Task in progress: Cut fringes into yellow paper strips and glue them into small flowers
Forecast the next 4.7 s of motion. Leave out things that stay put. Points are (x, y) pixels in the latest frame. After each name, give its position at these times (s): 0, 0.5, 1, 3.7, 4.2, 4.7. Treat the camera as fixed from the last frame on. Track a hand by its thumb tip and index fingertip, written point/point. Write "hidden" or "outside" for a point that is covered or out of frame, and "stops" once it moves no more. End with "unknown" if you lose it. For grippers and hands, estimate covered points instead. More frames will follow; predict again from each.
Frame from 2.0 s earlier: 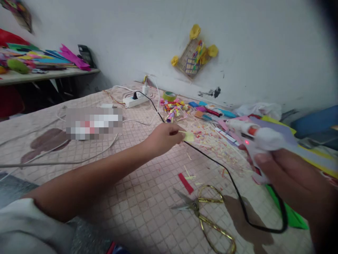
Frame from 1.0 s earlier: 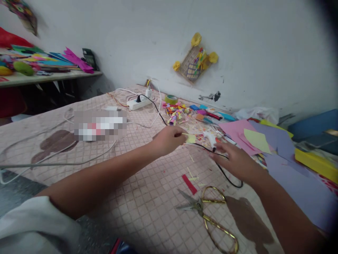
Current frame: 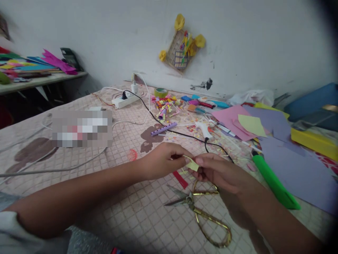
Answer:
small yellow paper strip: (193, 165) (192, 165) (192, 166) (187, 155) (188, 157) (185, 151)
left hand: (190, 161)/(199, 164) (188, 158)/(196, 161) (190, 164)/(194, 159) (185, 155)/(186, 150) (185, 157)/(187, 152) (182, 150)/(185, 145)

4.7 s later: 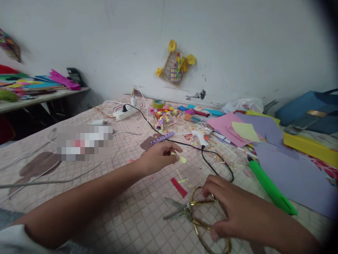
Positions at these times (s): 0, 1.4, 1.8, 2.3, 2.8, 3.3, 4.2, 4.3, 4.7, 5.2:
small yellow paper strip: (182, 159) (183, 153) (193, 176) (195, 187) (192, 186) (194, 188) (192, 167) stops
gold-handled scissors: (189, 211) (230, 152) (219, 157) (210, 162) (206, 164) (207, 163) (239, 156) (246, 156) (253, 157) (245, 154)
left hand: (179, 159)/(182, 154) (181, 153)/(181, 148) (191, 175)/(193, 164) (192, 186)/(198, 175) (192, 189)/(192, 187) (194, 186)/(189, 189) (187, 165)/(183, 173) (186, 164)/(182, 171) (185, 162)/(182, 170) (187, 164)/(183, 172)
right hand: (215, 238)/(205, 206) (216, 160)/(215, 157) (209, 153)/(199, 161) (198, 161)/(197, 180) (194, 165)/(196, 181) (195, 164)/(195, 180) (219, 163)/(213, 152) (224, 170)/(219, 152) (247, 163)/(228, 158) (219, 158)/(225, 156)

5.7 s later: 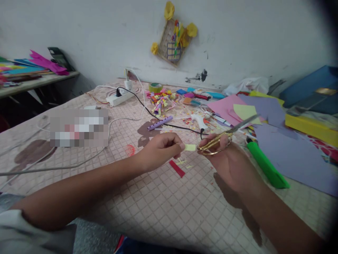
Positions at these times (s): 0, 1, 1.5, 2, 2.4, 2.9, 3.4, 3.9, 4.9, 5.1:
small yellow paper strip: (190, 147) (193, 172) hidden hidden hidden (192, 172) (194, 169) (191, 154) (186, 142) (186, 141)
gold-handled scissors: (228, 134) (210, 145) (207, 143) (206, 143) (206, 144) (201, 142) (208, 141) (204, 152) (189, 167) (200, 153)
left hand: (184, 146)/(180, 154) (192, 170)/(188, 175) (191, 170)/(188, 175) (190, 171)/(186, 175) (190, 170)/(187, 175) (190, 171)/(186, 176) (190, 169)/(186, 174) (186, 153)/(180, 160) (181, 141)/(176, 148) (180, 140)/(175, 148)
right hand: (217, 139)/(219, 145) (197, 146)/(193, 165) (195, 147)/(192, 164) (195, 148)/(191, 163) (194, 148)/(190, 163) (206, 146)/(191, 163) (212, 144)/(191, 157) (199, 158)/(210, 162) (197, 174)/(193, 170) (201, 159)/(200, 159)

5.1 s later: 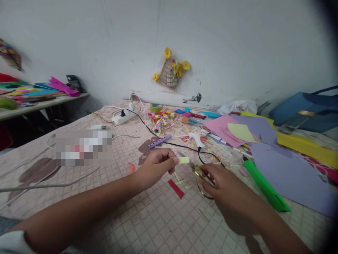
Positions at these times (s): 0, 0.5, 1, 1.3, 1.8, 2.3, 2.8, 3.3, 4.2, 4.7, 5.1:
small yellow paper strip: (184, 160) (184, 167) (180, 167) (181, 170) (180, 168) (180, 165) (185, 175) (192, 193) hidden hidden hidden
gold-handled scissors: (198, 171) (209, 166) (213, 190) (212, 193) (222, 195) (223, 193) (224, 157) (211, 159) (197, 163) (197, 164) (201, 164)
left hand: (179, 159)/(174, 167) (180, 165)/(172, 170) (176, 164)/(168, 170) (177, 168)/(169, 171) (176, 165)/(168, 169) (175, 163)/(167, 167) (180, 172)/(173, 175) (186, 191)/(183, 194) (191, 194)/(187, 198) stops
right hand: (200, 179)/(199, 179) (216, 183)/(206, 179) (219, 209)/(216, 203) (215, 204)/(220, 206) (226, 210)/(223, 205) (227, 207)/(224, 201) (219, 176)/(206, 167) (198, 164)/(193, 169) (189, 173)/(193, 177) (184, 174)/(194, 179) (186, 172)/(195, 181)

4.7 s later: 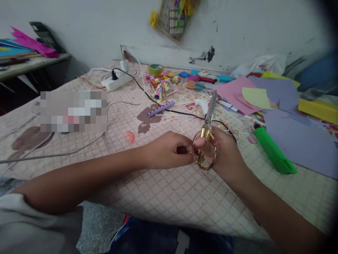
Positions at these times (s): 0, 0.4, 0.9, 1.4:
gold-handled scissors: (207, 127) (213, 127) (214, 126) (215, 125)
right hand: (190, 139)/(201, 145) (193, 136)/(201, 146) (209, 131)/(201, 145) (210, 131)/(195, 142)

